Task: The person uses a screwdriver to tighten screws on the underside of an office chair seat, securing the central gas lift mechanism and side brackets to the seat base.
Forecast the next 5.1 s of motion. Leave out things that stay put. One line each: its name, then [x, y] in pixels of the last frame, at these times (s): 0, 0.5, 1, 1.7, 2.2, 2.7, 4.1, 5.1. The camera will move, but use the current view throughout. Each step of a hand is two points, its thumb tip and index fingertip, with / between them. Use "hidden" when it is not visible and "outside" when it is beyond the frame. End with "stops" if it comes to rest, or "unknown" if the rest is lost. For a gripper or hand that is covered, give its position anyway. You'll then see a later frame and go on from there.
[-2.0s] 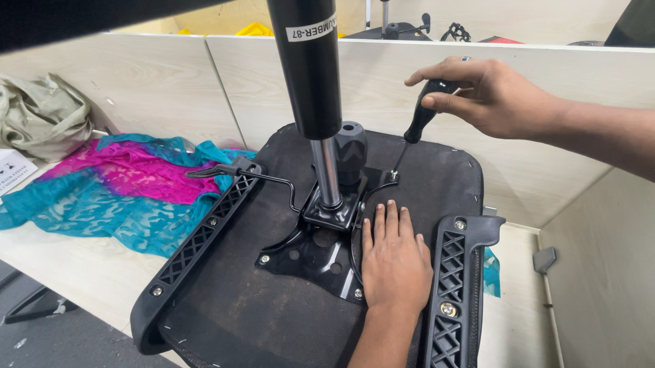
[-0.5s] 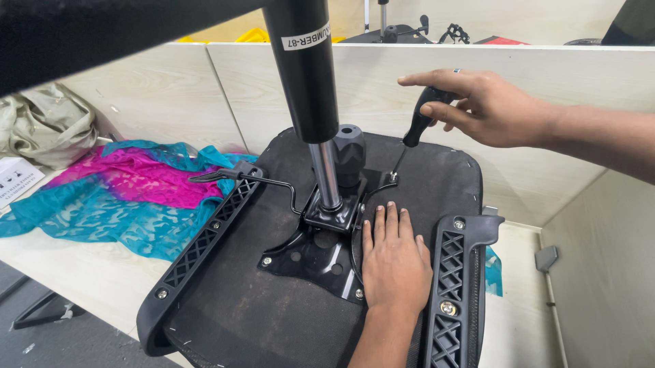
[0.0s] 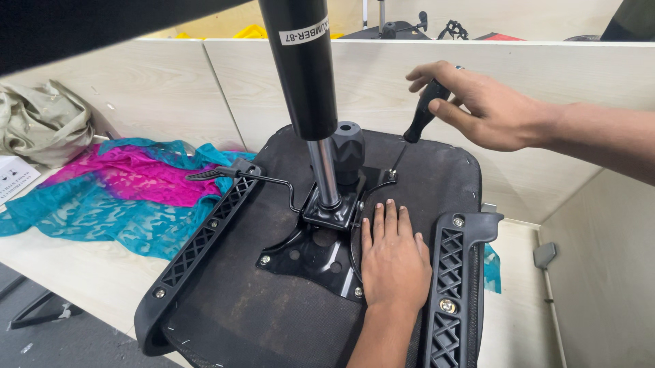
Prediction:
right hand: [424, 104]/[403, 71] [431, 106]/[410, 81] [423, 116]/[409, 89] [422, 112]/[408, 91] [423, 108]/[397, 75] [426, 113]/[417, 97] [436, 116]/[440, 100] [437, 119]/[436, 102]

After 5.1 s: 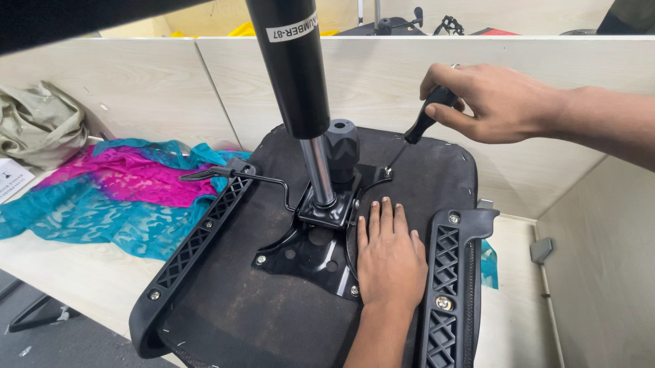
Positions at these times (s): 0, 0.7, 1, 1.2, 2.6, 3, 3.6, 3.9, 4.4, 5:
right hand: [433, 114]/[431, 97] [431, 113]/[422, 89] [430, 116]/[427, 96] [422, 121]/[427, 102] [432, 111]/[435, 94] [425, 114]/[424, 95] [429, 112]/[432, 97] [427, 110]/[426, 88] [437, 114]/[449, 97] [433, 116]/[443, 104]

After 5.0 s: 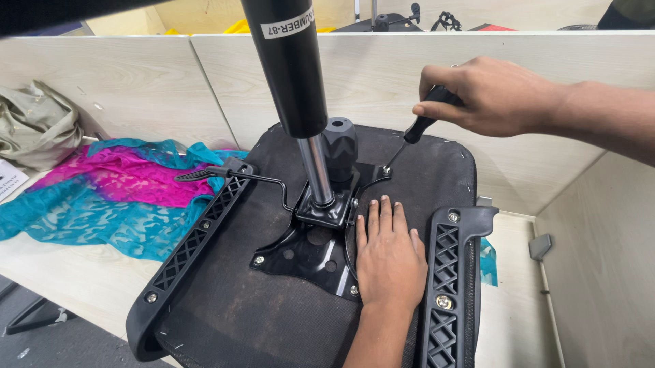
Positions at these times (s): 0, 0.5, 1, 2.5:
black-handled screwdriver: [422, 124] [421, 122] [415, 115] [406, 115]
right hand: [432, 115]/[441, 102] [428, 112]/[423, 92] [411, 98]/[410, 80] [410, 102]/[425, 94]

